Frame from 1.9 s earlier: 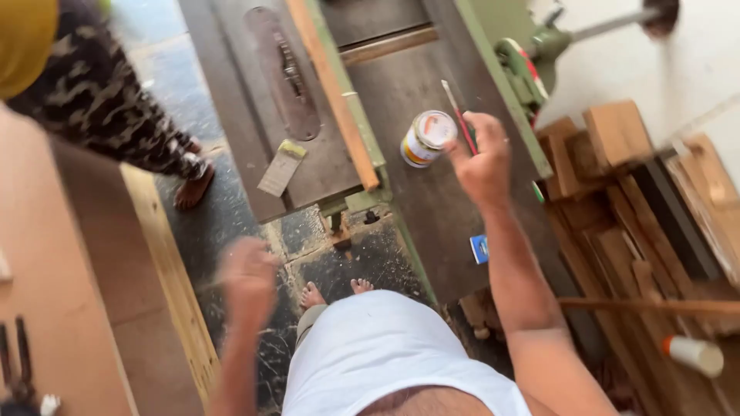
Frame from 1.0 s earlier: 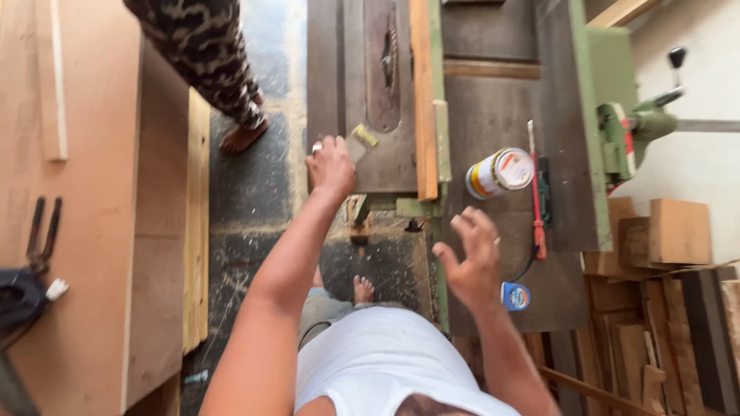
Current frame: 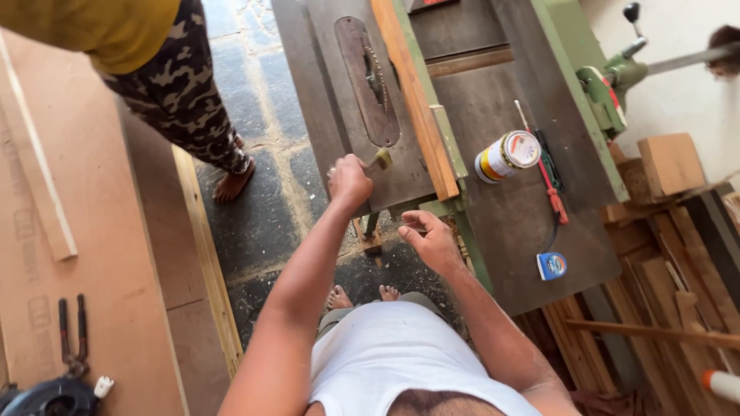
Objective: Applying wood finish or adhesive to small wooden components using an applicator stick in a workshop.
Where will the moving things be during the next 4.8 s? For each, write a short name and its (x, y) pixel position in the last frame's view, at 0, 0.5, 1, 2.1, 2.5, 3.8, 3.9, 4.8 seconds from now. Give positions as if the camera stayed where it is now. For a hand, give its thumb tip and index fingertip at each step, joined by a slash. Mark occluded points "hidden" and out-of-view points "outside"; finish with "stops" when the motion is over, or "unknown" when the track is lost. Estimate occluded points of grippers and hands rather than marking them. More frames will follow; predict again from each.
flat grey spreader card with yellow glue edge: (371, 165) (409, 227) (420, 223) (436, 242) (428, 241) (443, 197) (450, 205) (470, 192)
left hand: (366, 183)/(352, 169) (394, 199)/(394, 192) (397, 201)/(394, 207) (418, 236)/(411, 242) (395, 238)/(394, 241) (407, 218)/(408, 219) (408, 212)/(409, 209) (448, 220)/(449, 221)
right hand: (401, 229)/(404, 215) (418, 218)/(411, 208) (418, 234)/(405, 221) (425, 226)/(412, 203) (421, 228)/(400, 211) (429, 191)/(422, 170) (435, 196)/(423, 175) (455, 189)/(448, 158)

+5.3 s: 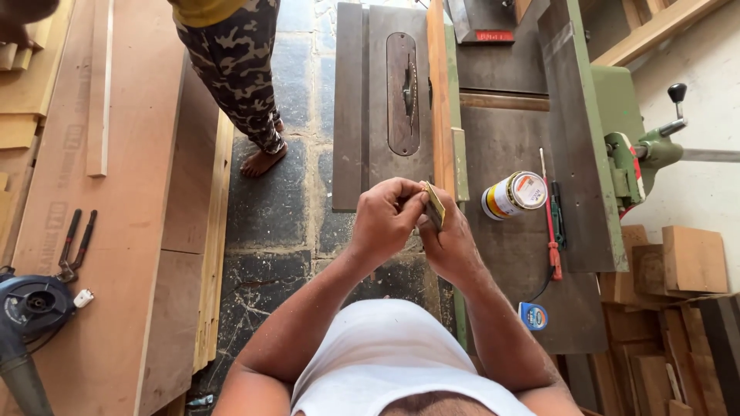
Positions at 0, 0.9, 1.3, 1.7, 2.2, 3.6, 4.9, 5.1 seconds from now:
flat grey spreader card with yellow glue edge: (434, 208) (438, 196) (425, 203) (419, 219) (401, 232) (407, 248) (411, 238) (409, 238)
left hand: (422, 194)/(424, 192) (427, 214)/(416, 209) (411, 201)/(407, 200) (406, 217)/(401, 224) (363, 220)/(373, 225) (391, 244)/(378, 246) (365, 211)/(369, 213) (375, 224)/(364, 219)
right hand: (422, 215)/(425, 184) (418, 221)/(428, 172) (416, 220)/(447, 168) (410, 256)/(411, 198) (391, 272)/(402, 209) (391, 281)/(404, 221) (399, 260)/(416, 212) (395, 259)/(414, 217)

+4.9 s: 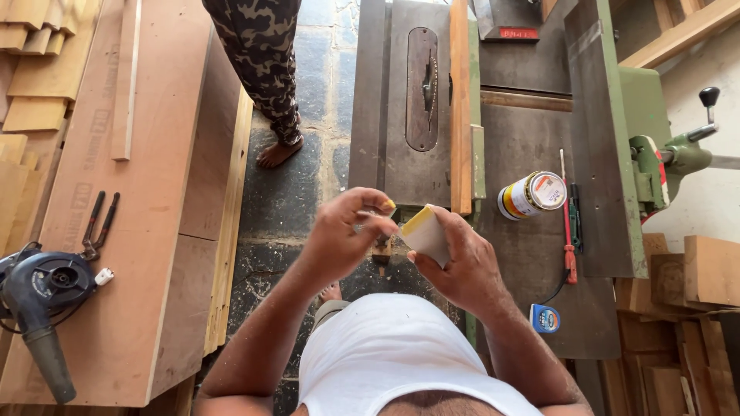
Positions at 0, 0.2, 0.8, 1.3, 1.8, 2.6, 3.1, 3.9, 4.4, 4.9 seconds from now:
flat grey spreader card with yellow glue edge: (425, 235) (424, 234) (403, 221) (414, 253) (418, 263) (431, 291) (431, 297) (404, 259) (405, 240) (416, 264)
left hand: (382, 205)/(385, 206) (390, 218)/(379, 213) (397, 238)/(397, 225) (389, 222)/(385, 224) (369, 210)/(366, 218) (406, 279)/(384, 275) (410, 254)/(412, 271) (321, 181)/(339, 200) (400, 234)/(393, 224) (402, 244)/(396, 247)
right hand: (412, 256)/(432, 208) (408, 254)/(430, 213) (417, 229)/(409, 209) (407, 255)/(399, 248) (410, 261)/(400, 252) (423, 288)/(414, 286) (429, 301)/(419, 302) (418, 265)/(409, 253) (417, 251)/(413, 211) (418, 280)/(416, 235)

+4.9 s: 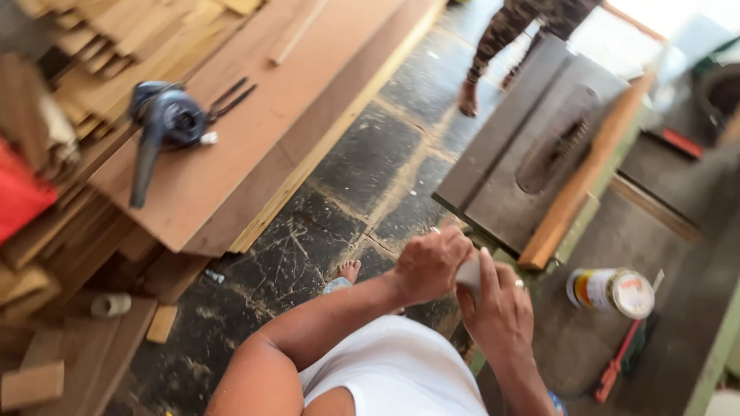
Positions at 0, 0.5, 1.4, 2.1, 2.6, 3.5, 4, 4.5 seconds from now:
flat grey spreader card with yellow glue edge: (468, 273) (442, 315) (364, 358) outside outside outside outside outside
left hand: (467, 249)/(459, 249) (438, 285)/(437, 284) outside outside outside outside outside outside
right hand: (461, 288)/(486, 248) (422, 329)/(440, 283) (347, 372)/(362, 334) outside outside outside outside outside

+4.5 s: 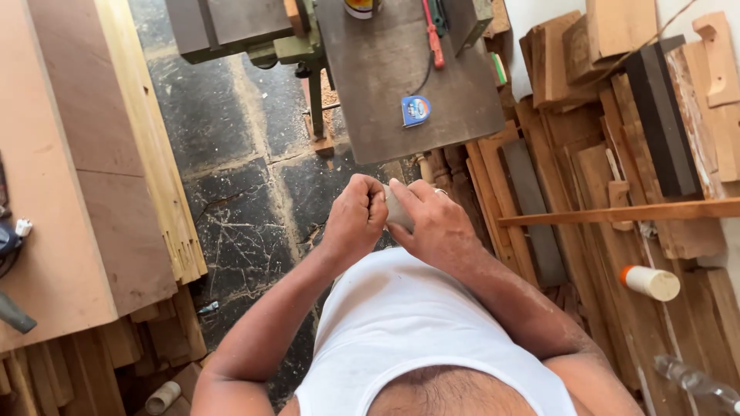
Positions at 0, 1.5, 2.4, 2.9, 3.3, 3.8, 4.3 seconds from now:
flat grey spreader card with yellow glue edge: (397, 208) (397, 201) (403, 190) (411, 170) (410, 172) (407, 184) (422, 162)
left hand: (380, 201)/(378, 194) (377, 211)/(372, 210) (382, 191)/(385, 182) (374, 212)/(374, 213) (360, 216)/(359, 219) (392, 186)/(396, 172) (389, 202)/(390, 198)
right hand: (390, 231)/(390, 183) (391, 220)/(398, 168) (395, 209)/(406, 159) (400, 191)/(415, 140) (401, 191)/(418, 141) (396, 202)/(410, 154) (409, 187)/(429, 139)

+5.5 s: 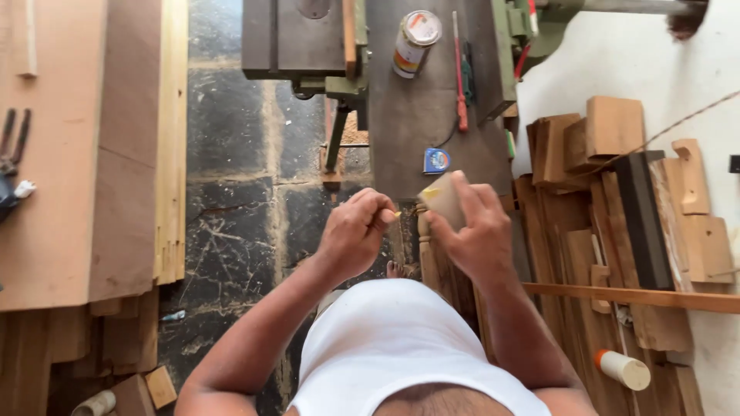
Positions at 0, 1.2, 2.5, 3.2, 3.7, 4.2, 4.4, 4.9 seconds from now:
flat grey spreader card with yellow glue edge: (442, 200) (419, 209) (415, 217) (416, 213) (425, 208) (427, 211) (422, 210) (430, 210)
left hand: (397, 224)/(395, 221) (407, 220)/(395, 206) (397, 209)/(386, 213) (401, 209)/(401, 202) (408, 208)/(399, 201) (396, 212)/(389, 218) (408, 209)/(406, 198) (418, 202)/(408, 200)
right hand: (436, 214)/(465, 176) (413, 229)/(427, 186) (405, 237)/(424, 192) (403, 232)/(427, 187) (414, 223)/(432, 181) (416, 225)/(441, 181) (407, 227)/(435, 183) (422, 224)/(440, 182)

